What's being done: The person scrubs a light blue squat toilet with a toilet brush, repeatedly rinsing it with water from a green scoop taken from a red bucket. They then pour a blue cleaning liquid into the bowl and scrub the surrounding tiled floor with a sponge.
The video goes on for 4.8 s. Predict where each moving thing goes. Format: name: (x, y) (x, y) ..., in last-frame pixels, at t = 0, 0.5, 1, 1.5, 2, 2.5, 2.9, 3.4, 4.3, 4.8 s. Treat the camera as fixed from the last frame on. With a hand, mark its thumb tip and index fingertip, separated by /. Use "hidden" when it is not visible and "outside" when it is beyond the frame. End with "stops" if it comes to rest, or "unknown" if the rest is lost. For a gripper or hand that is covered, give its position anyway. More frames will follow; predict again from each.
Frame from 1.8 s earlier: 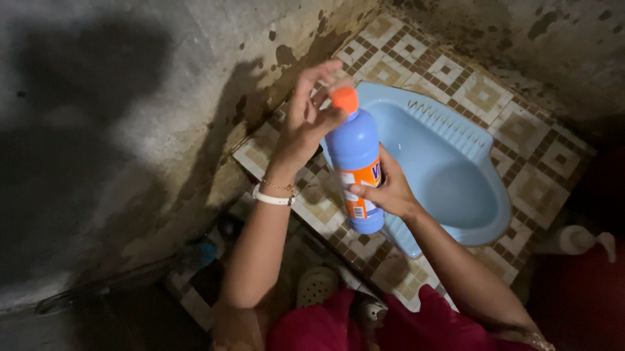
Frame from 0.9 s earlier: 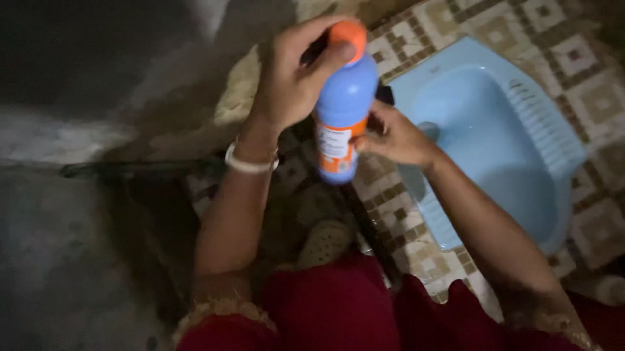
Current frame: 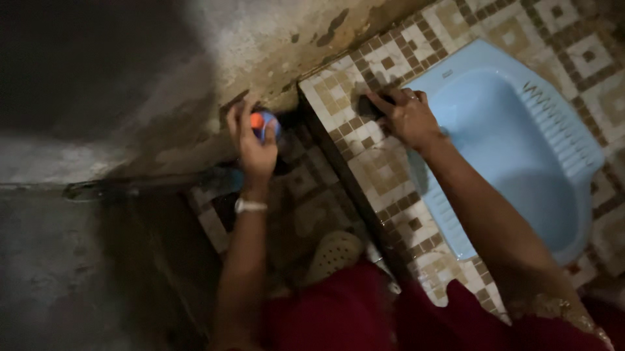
blue cleaner bottle with orange cap: (266, 127) (248, 116) stops
dark scrubbing sponge: (374, 105) (369, 115) (374, 120) (416, 81) (384, 68) (387, 64) (391, 54) (417, 28) (381, 79) (427, 72)
left hand: (277, 122)/(259, 105) (372, 311)/(374, 295) outside (363, 88)/(358, 95) (305, 48)/(331, 17) (276, 43)/outside (270, 37)/outside (270, 42)/outside (273, 43)/outside (274, 47)/outside
right hand: (381, 126)/(368, 94) (374, 131)/(373, 102) (377, 134)/(374, 104) (402, 83)/(398, 88) (380, 70)/(392, 59) (393, 50)/(392, 57) (385, 68)/(385, 44) (398, 39)/(405, 28) (388, 72)/(390, 67) (414, 80)/(416, 68)

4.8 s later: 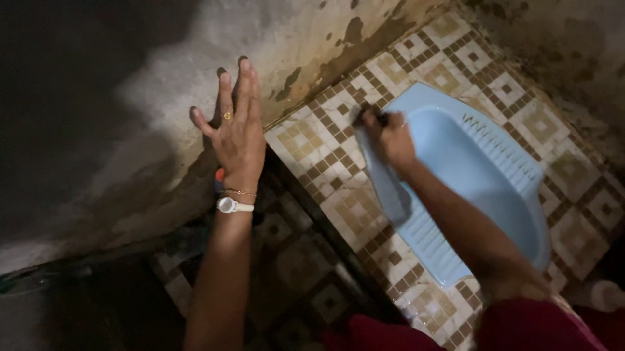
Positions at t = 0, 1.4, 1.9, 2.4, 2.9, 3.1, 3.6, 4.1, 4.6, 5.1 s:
dark scrubbing sponge: (370, 117) (343, 105) (326, 105) (306, 119) (287, 135) (280, 144) (298, 131) (312, 124) (341, 91) (345, 90)
left hand: (234, 118)/(252, 69) (227, 110)/(247, 71) (226, 118)/(251, 73) (233, 111)/(251, 75) (229, 112)/(248, 74) (226, 111)/(245, 75) (232, 110)/(245, 72) (222, 114)/(242, 74) (227, 113)/(243, 74) (228, 113)/(244, 73)
right hand: (361, 125)/(360, 115) (333, 104)/(337, 101) (318, 113)/(322, 96) (295, 129)/(302, 126) (279, 148)/(273, 132) (272, 142)/(276, 129) (306, 138)/(303, 119) (315, 134)/(305, 114) (333, 112)/(335, 86) (331, 94)/(335, 91)

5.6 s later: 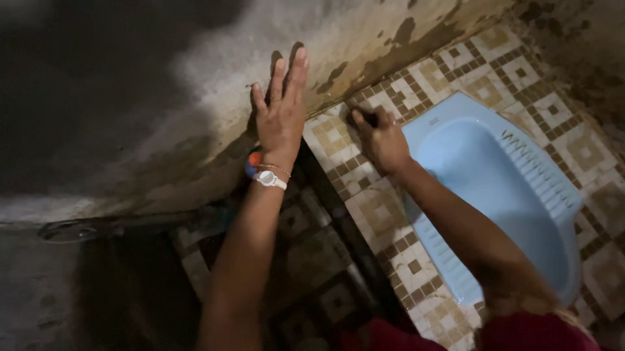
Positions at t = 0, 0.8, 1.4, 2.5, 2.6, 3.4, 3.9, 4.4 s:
dark scrubbing sponge: (364, 118) (363, 133) (391, 116) (330, 135) (334, 141) (345, 167) (331, 130) (322, 132)
right hand: (368, 124)/(363, 104) (370, 122)/(370, 124) (395, 121)/(395, 110) (329, 131)/(329, 126) (330, 138)/(328, 126) (344, 170)/(326, 157) (329, 141)/(324, 121) (316, 144)/(315, 130)

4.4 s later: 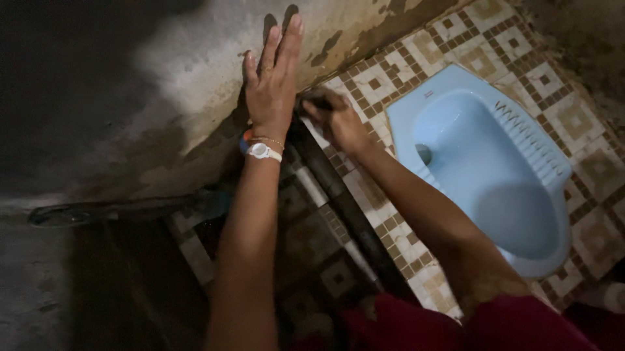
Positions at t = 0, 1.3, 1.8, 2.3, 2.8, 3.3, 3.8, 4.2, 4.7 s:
dark scrubbing sponge: (315, 103) (328, 124) (341, 105) (347, 86) (341, 135) (351, 149) (377, 111) (385, 108) (360, 120)
right hand: (309, 116)/(308, 101) (333, 121)/(323, 105) (333, 107)/(334, 98) (336, 92)/(333, 98) (341, 123)/(339, 128) (356, 150)/(339, 142) (378, 111)/(361, 115) (371, 112)/(367, 120) (363, 115)/(358, 115)

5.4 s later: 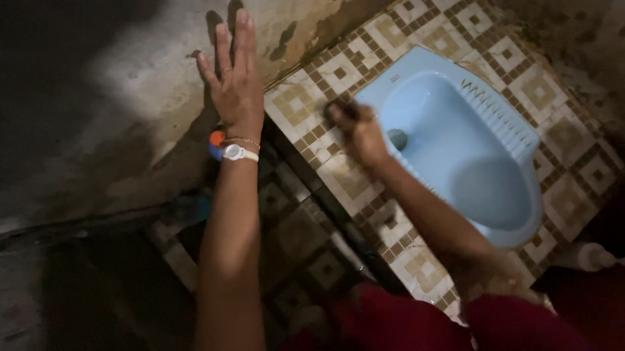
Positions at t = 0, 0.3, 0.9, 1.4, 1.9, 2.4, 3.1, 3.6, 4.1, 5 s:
dark scrubbing sponge: (342, 110) (358, 102) (336, 129) (345, 122) (361, 116) (329, 149) (345, 125) (344, 174) (360, 171) (359, 110)
left hand: (227, 70)/(245, 23) (230, 75)/(244, 26) (232, 67)/(244, 24) (234, 71)/(248, 29) (236, 81)/(249, 37) (255, 93)/(281, 53) (273, 103)/(281, 84) (274, 100)/(285, 83) (274, 101)/(284, 85) (275, 105)/(283, 92)
right hand: (331, 132)/(322, 123) (348, 107)/(342, 107) (338, 125)/(331, 118) (341, 125)/(336, 111) (353, 131)/(347, 116) (331, 146)/(327, 141) (338, 134)/(341, 130) (340, 167)/(335, 159) (354, 171)/(350, 165) (353, 112)/(349, 116)

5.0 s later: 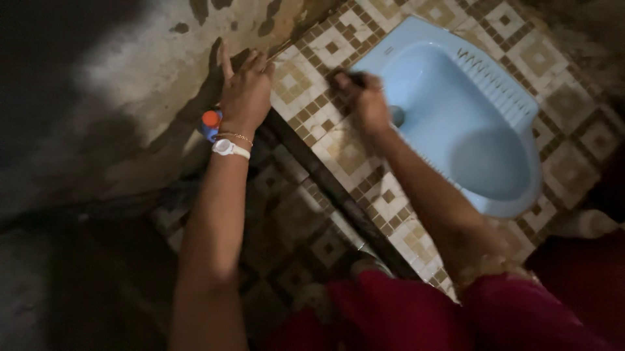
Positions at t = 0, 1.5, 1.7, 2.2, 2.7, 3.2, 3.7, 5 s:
dark scrubbing sponge: (350, 80) (379, 129) (363, 181) (384, 154) (348, 153) (392, 195) (382, 199) (388, 160)
left hand: (262, 79)/(270, 64) (276, 77)/(285, 70) (282, 76)/(291, 70) (290, 80)/(300, 77) (290, 84)/(303, 78) (291, 83)/(304, 77) (294, 84)/(306, 79) (298, 86)/(311, 78)
right hand: (344, 83)/(340, 87) (366, 138)/(361, 134) (355, 170)/(352, 167) (371, 162)/(372, 150) (348, 154)/(355, 143) (379, 189)/(380, 182) (386, 186)/(381, 181) (382, 169)/(392, 151)

